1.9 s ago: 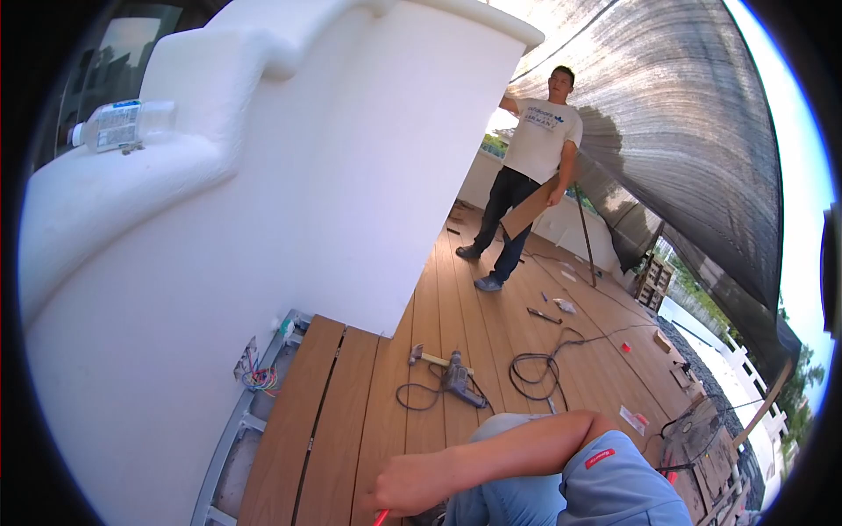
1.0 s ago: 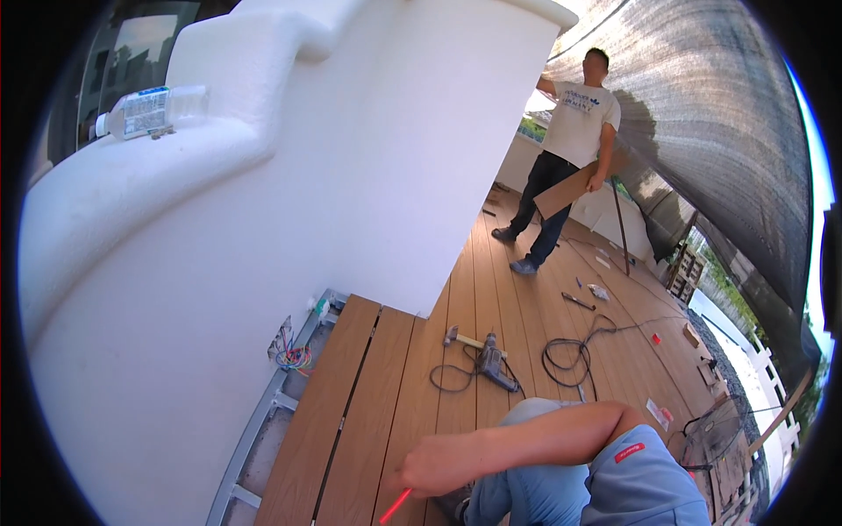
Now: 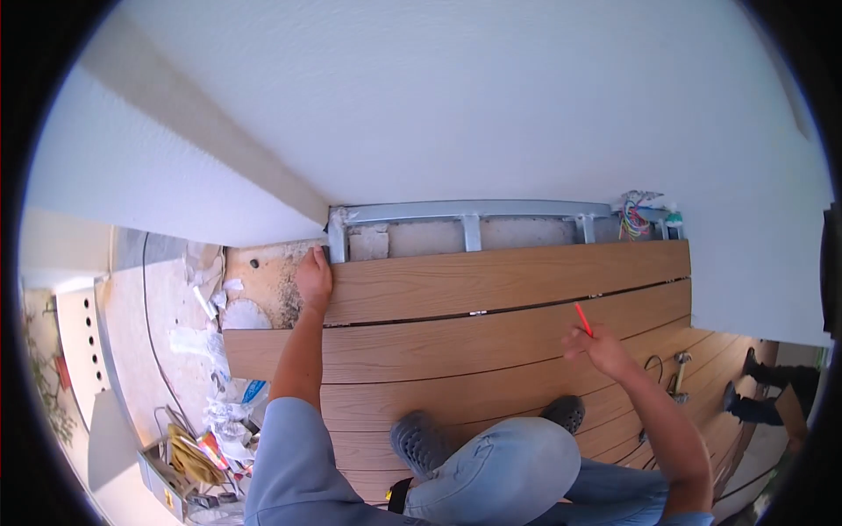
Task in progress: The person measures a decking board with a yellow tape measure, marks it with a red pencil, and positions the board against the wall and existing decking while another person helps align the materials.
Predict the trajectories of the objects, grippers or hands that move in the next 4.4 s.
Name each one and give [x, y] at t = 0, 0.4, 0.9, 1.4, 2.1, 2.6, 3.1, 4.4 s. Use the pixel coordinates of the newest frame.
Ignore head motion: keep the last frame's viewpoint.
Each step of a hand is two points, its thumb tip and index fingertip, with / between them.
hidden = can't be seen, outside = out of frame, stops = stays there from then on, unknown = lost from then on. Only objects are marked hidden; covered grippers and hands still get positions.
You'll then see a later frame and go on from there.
red pencil: [584, 320] [347, 360] [598, 374] [652, 365] [654, 355] [651, 352] [625, 333] [597, 345]
left hand: [318, 246]/[320, 259] [303, 259]/[301, 271] [299, 257]/[286, 259] [316, 251]/[301, 255] [318, 253]/[306, 251] [318, 253]/[304, 251] [292, 256]/[286, 259] [274, 255]/[269, 269]
right hand: [574, 333]/[566, 332] [348, 363]/[342, 352] [599, 381]/[597, 367] [658, 378]/[653, 366] [653, 372]/[648, 364] [649, 369]/[645, 365] [640, 363]/[637, 357] [598, 365]/[594, 361]

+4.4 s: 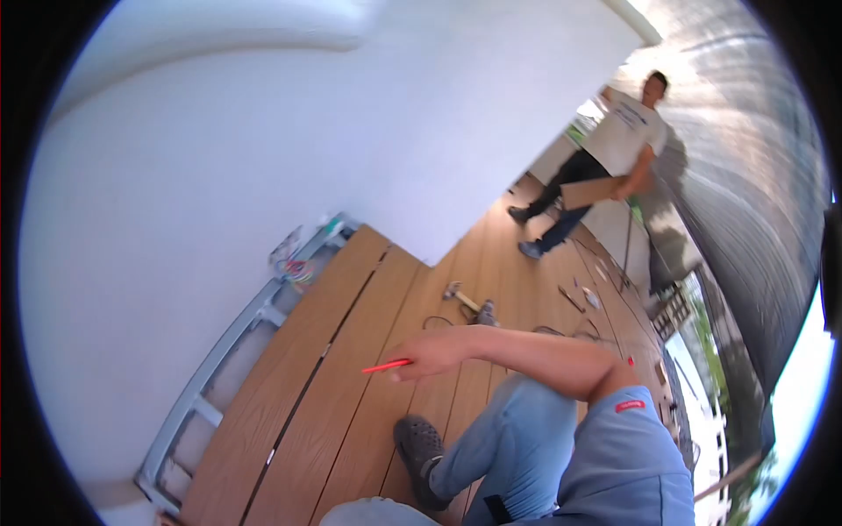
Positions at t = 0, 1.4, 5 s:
red pencil: [385, 366] [489, 384] hidden
left hand: [152, 494]/[161, 507] [151, 471]/[152, 479] [170, 451]/[167, 457]
right hand: [400, 380]/[399, 376] [497, 399]/[485, 390] outside

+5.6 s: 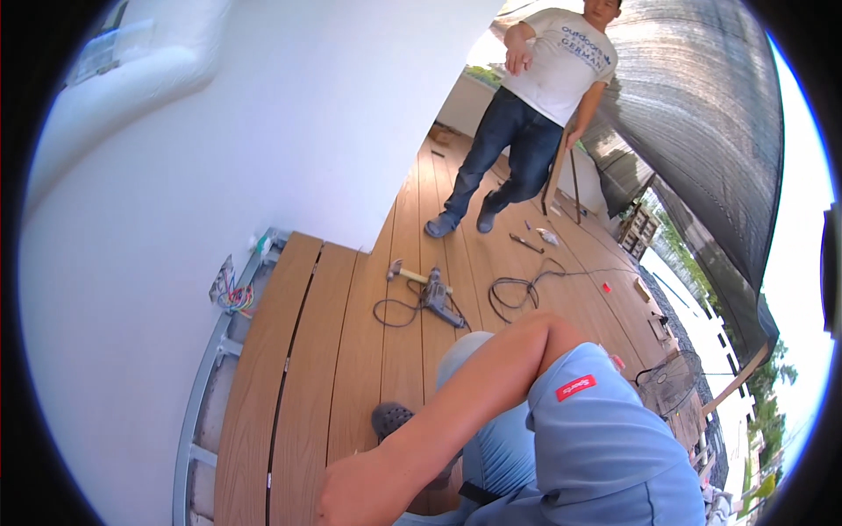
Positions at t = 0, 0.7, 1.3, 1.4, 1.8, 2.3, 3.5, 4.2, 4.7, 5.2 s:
red pencil: hidden [404, 489] [443, 441] [442, 437] [439, 430] [437, 425] [431, 425] [432, 425] [416, 438] [409, 459]
right hand: [359, 517]/[352, 506] [380, 477]/[348, 459] [435, 425]/[391, 435] [434, 422]/[389, 433] [431, 417]/[387, 428] [432, 408]/[383, 422] [422, 418]/[383, 421] [424, 418]/[385, 420] [423, 442]/[387, 434] [422, 459]/[385, 458]

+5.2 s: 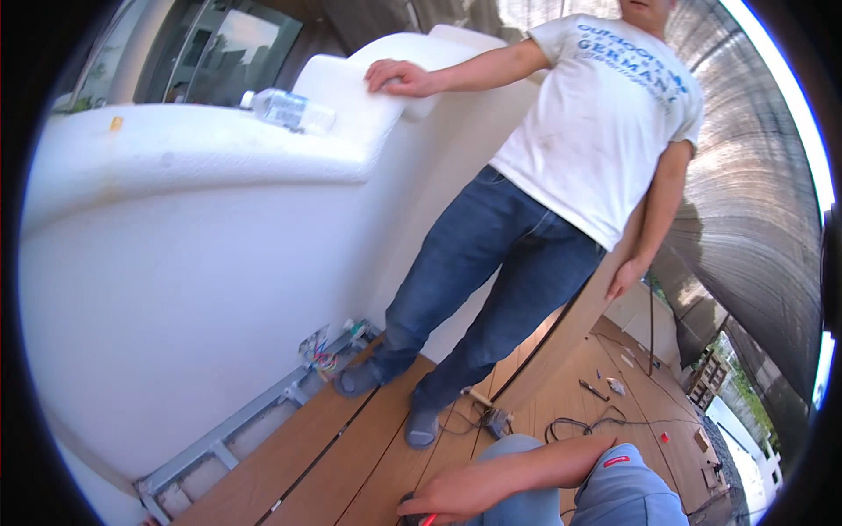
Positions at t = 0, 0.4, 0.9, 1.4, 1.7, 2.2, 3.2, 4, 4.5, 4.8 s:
red pencil: [428, 519] outside [448, 510] [367, 521] [352, 524] [346, 521] [340, 517] outside outside outside
left hand: [155, 524]/[148, 522] [151, 501]/[144, 503] outside outside outside outside outside outside stops
right hand: [440, 522]/[407, 512] outside/[417, 522] [453, 500]/[406, 503] [366, 522]/[330, 513] [355, 523]/[320, 517] [347, 523]/[316, 515] [343, 514]/[314, 513] [273, 525]/[260, 522] outside/[165, 522] outside/[170, 519]

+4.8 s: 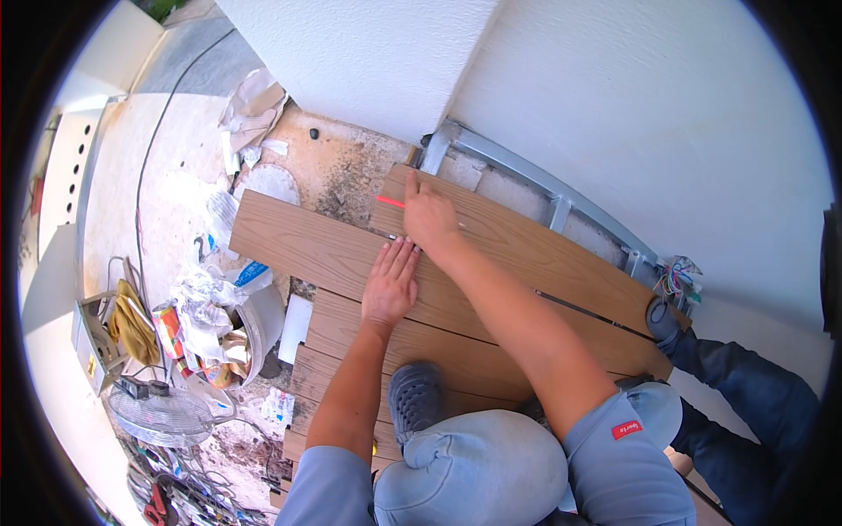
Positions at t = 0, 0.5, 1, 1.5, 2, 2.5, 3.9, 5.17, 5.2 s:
red pencil: [392, 203] [394, 203] [393, 202] [399, 193] [393, 194] [389, 191] [389, 191] [408, 182] [409, 182]
left hand: [411, 277]/[416, 249] [413, 277]/[418, 246] [412, 276]/[419, 248] [412, 276]/[418, 248] [412, 277]/[416, 249] [412, 278]/[417, 250] [366, 227]/[364, 202] [387, 161]/[401, 152] [387, 161]/[401, 153]

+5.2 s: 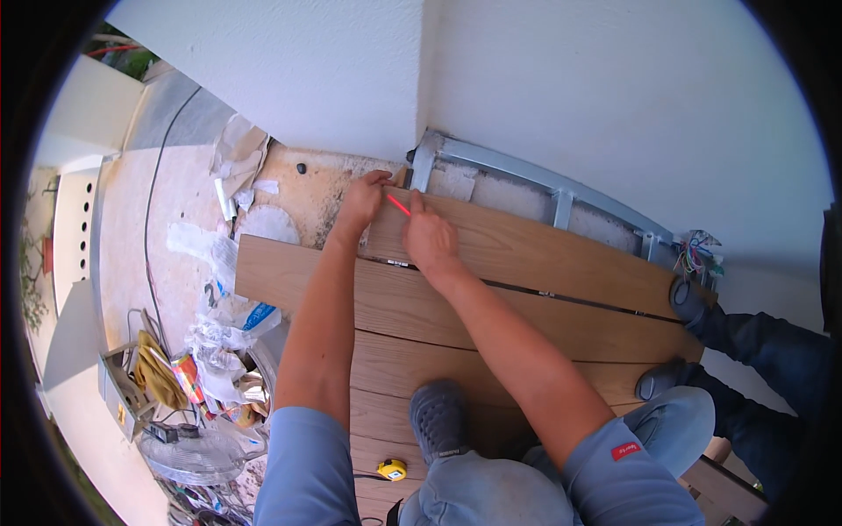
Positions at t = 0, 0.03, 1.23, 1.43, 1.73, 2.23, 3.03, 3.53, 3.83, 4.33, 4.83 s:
red pencil: [399, 204] [399, 204] [420, 293] [423, 306] [430, 306] [454, 263] [463, 203] [463, 185] [458, 169] [463, 172] [468, 175]
small dark spacer block: [403, 178] [403, 178] [403, 178] [403, 178] [403, 178] [403, 178] [382, 148] [361, 360] [409, 373] [425, 380] [427, 392]
left hand: [375, 186]/[389, 174] [376, 186]/[389, 175] [384, 169]/[378, 175] [381, 173]/[375, 180] [353, 177]/[356, 165] [372, 170]/[390, 184] [404, 143]/[394, 151] [377, 347]/[364, 347] [419, 364]/[406, 361] [436, 368]/[419, 358] [439, 381]/[427, 371]
right hand: [412, 222]/[419, 191] [412, 222]/[419, 190] [421, 302]/[426, 271] [419, 310]/[425, 282] [430, 309]/[425, 274] [462, 267]/[464, 257] [480, 198]/[479, 189] [472, 186]/[475, 180] [459, 184]/[464, 174] [454, 168]/[463, 164] [477, 180]/[481, 173]

